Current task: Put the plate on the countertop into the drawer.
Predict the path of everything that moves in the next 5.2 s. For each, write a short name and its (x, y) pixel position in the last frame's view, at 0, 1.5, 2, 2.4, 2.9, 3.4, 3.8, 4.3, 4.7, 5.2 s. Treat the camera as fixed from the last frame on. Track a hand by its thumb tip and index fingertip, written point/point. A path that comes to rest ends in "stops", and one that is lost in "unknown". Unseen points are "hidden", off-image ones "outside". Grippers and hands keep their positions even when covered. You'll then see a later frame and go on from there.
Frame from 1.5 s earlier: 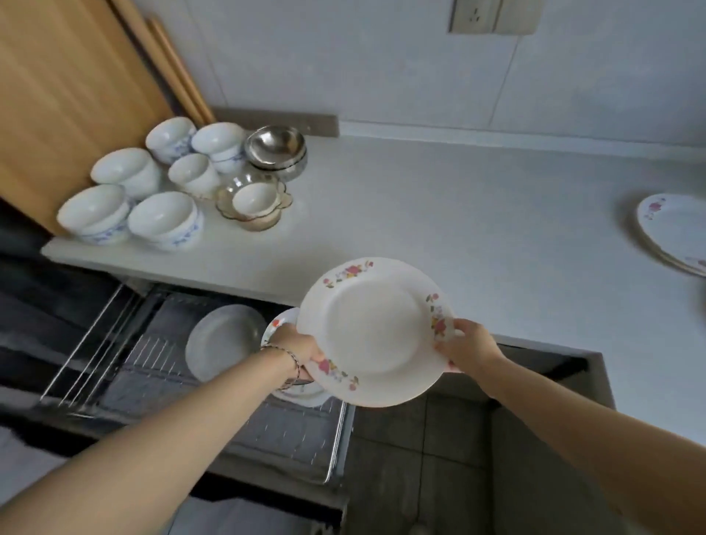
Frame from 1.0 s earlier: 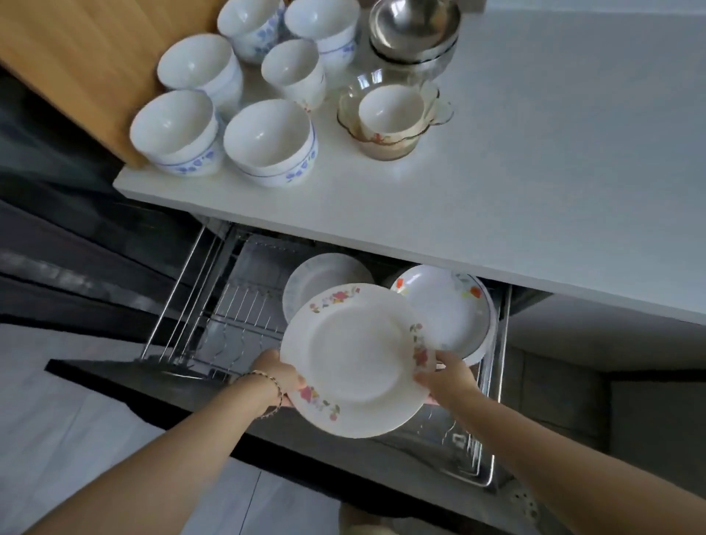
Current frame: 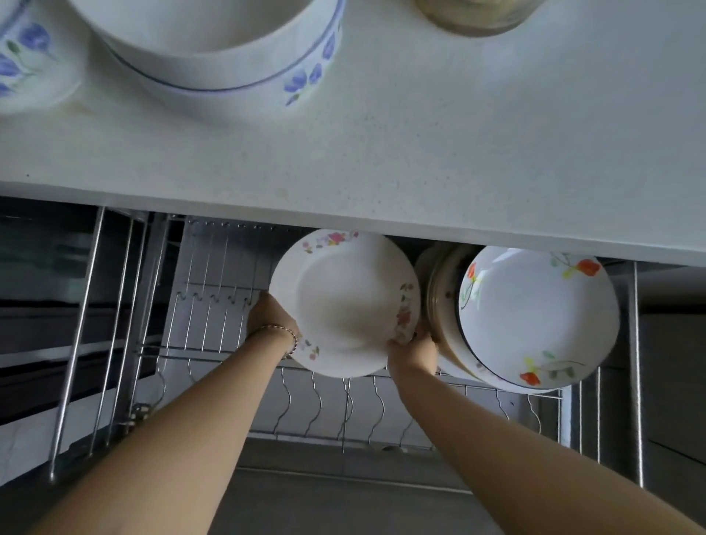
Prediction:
white plate with pink flowers: (344, 302) hidden hidden hidden hidden hidden (340, 283) stops
gold-rimmed pink floral plates: outside outside outside outside outside hidden outside outside outside (333, 333)

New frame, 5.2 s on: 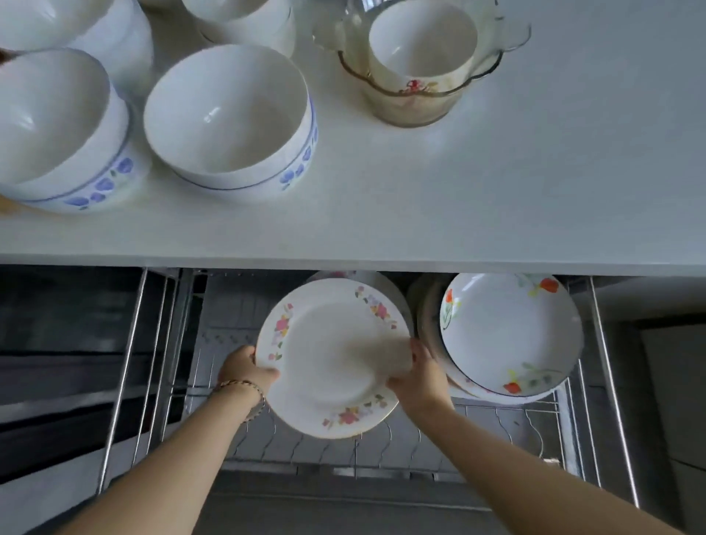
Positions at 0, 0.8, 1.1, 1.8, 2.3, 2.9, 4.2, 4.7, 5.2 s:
gold-rimmed pink floral plates: (334, 357) (338, 333) (347, 313) hidden hidden hidden hidden hidden hidden
white plate with blue floral rim: outside outside outside outside outside outside outside outside (389, 495)
left hand: (272, 373)/(269, 362) (283, 353)/(277, 322) (357, 345)/(374, 347) unknown
right hand: (394, 382)/(397, 341) (388, 383)/(402, 367) (465, 406)/(465, 391) unknown

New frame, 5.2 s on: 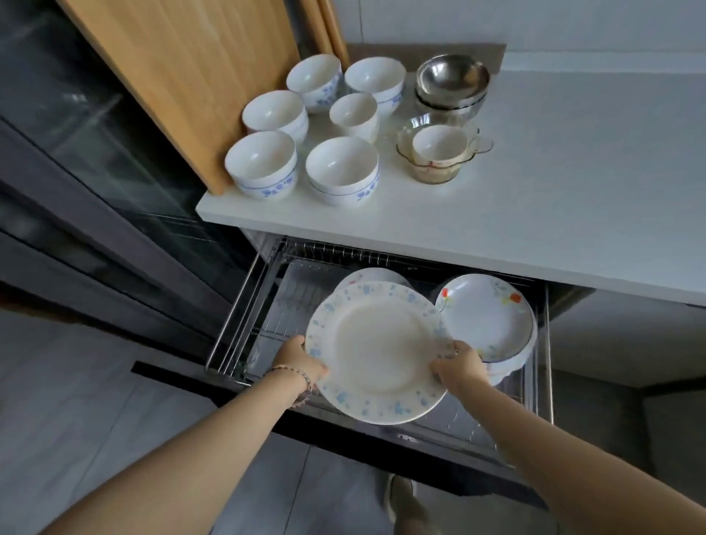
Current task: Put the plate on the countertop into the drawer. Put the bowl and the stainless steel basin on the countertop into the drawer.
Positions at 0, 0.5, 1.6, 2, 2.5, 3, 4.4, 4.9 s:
white plate with blue floral rim: (379, 352) (365, 316) (375, 308) stops
amber glass dish holding a small white bowl: (439, 148) (439, 148) (439, 148) (439, 148) (449, 199) (356, 303) (299, 278) (302, 281)
left hand: (325, 370)/(320, 353) (323, 317)/(322, 308) (369, 275)/(375, 275) (395, 207)/(399, 204) (411, 205)/(399, 198) (315, 320)/(317, 294) (259, 270)/(268, 265) (251, 172)/(255, 186)
right hand: (437, 367)/(439, 352) (400, 327)/(406, 323) (403, 286)/(396, 289) (438, 164)/(441, 175) (462, 223)/(457, 210) (357, 326)/(369, 303) (305, 293)/(304, 292) (336, 183)/(342, 190)

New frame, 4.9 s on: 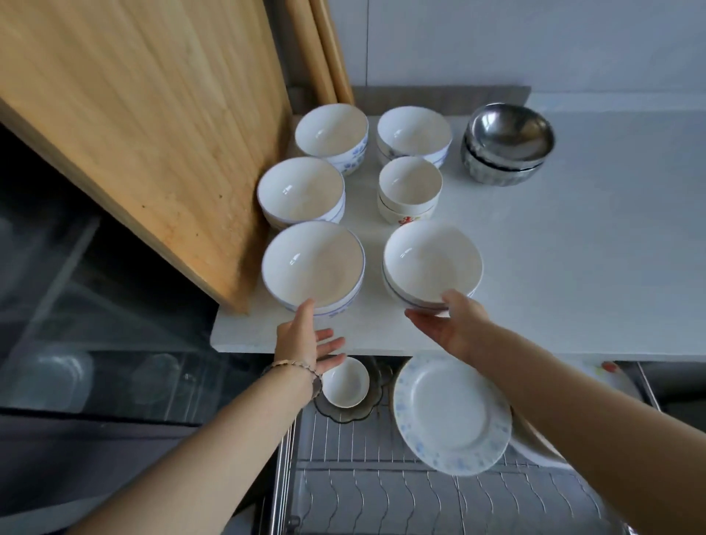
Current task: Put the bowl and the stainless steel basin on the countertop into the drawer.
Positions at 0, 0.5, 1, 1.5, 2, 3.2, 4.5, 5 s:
stacked white bowls with blue band: (432, 266) (489, 348) (629, 533) (609, 520) (603, 518) (644, 517) hidden hidden
stacked blue-rimmed floral bowls: (313, 267) (311, 269) (492, 397) (547, 471) (545, 478) (552, 490) (644, 526) (662, 527)
left hand: (316, 296)/(321, 311) (320, 309)/(325, 309) (474, 445)/(479, 441) (518, 494)/(516, 486) (516, 499)/(515, 488) (515, 504)/(514, 494) (596, 532)/(583, 502) (607, 517)/(599, 492)
right hand: (437, 293)/(434, 293) (535, 390)/(516, 378) outside/(649, 509) outside/(635, 521) outside/(626, 507) (594, 494)/(646, 460) (685, 517)/(660, 481) (692, 506)/(663, 491)

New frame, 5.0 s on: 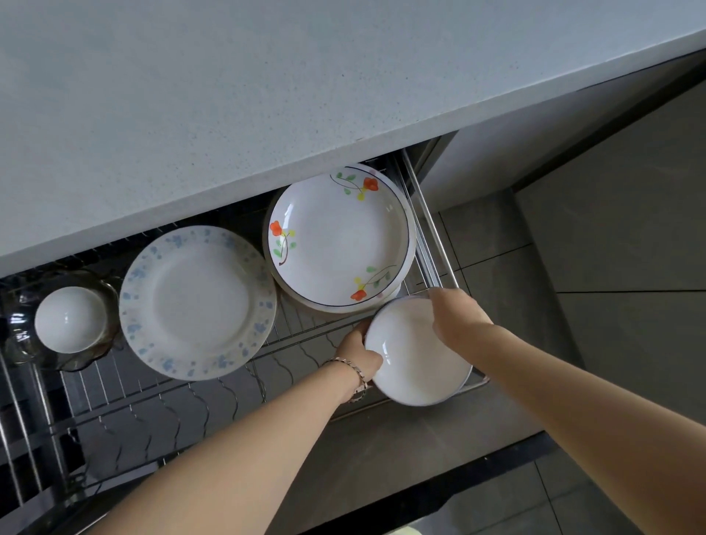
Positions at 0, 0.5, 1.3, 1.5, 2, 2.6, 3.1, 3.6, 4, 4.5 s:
stacked blue-patterned white bowls: outside outside outside outside outside outside (183, 426) (307, 378) (314, 375) (270, 395)
left hand: (371, 359)/(378, 330) (388, 366)/(371, 325) (281, 340)/(296, 330) outside outside outside (131, 455)/(153, 421) (274, 397)/(281, 378) (291, 390)/(293, 371) (22, 319)/(58, 304)
right hand: (455, 314)/(438, 305) (433, 301)/(410, 280) (351, 307)/(343, 299) (99, 259)/(111, 259) outside outside (238, 411)/(232, 382) (337, 347)/(338, 332) (331, 343)/(330, 318) (43, 249)/(71, 265)

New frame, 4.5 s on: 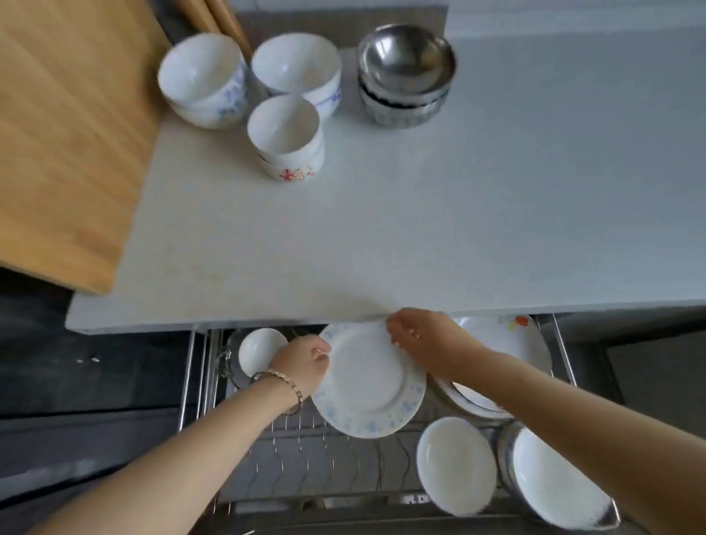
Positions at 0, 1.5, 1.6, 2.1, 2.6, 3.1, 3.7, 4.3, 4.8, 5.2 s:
small white bowls with red pattern: (287, 137) (371, 493) (373, 493) (377, 476) (386, 477) (376, 477) (384, 486) hidden hidden hidden
stacked white bowls with blue trim: (298, 72) (298, 72) (298, 72) (298, 72) (298, 72) (298, 72) (298, 72) (298, 72) (299, 85) (340, 220)
left hand: (325, 354)/(333, 349) (344, 496)/(345, 464) (347, 491)/(348, 462) (353, 471)/(356, 443) (362, 463)/(354, 442) (348, 469)/(346, 450) (353, 414)/(363, 413) (202, 148)/(206, 151) (216, 176)/(222, 173) (298, 215)/(296, 214)
right hand: (389, 323)/(384, 333) (392, 483)/(391, 467) (396, 475)/(398, 460) (439, 453)/(433, 443) (442, 438)/(433, 428) (444, 446)/(435, 436) (427, 412)/(416, 403) (289, 112)/(298, 134) (303, 113)/(307, 115) (387, 244)/(372, 243)

